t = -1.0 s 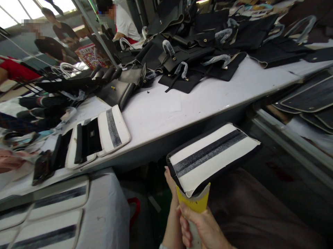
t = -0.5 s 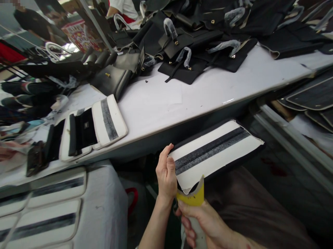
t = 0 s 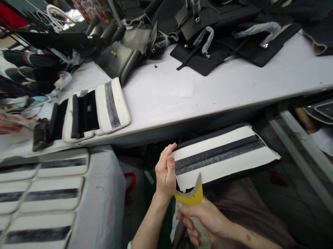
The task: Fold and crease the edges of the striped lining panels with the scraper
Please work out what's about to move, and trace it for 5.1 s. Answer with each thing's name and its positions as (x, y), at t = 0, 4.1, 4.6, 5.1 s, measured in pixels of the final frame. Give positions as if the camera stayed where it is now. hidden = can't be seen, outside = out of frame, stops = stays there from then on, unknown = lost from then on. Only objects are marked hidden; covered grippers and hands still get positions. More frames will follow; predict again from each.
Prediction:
yellow scraper: (191, 205) (263, 87) stops
black bag with white striped base panel: (223, 156) (235, 146) stops
black panel with four white tabs: hidden hidden (241, 178) (228, 163)

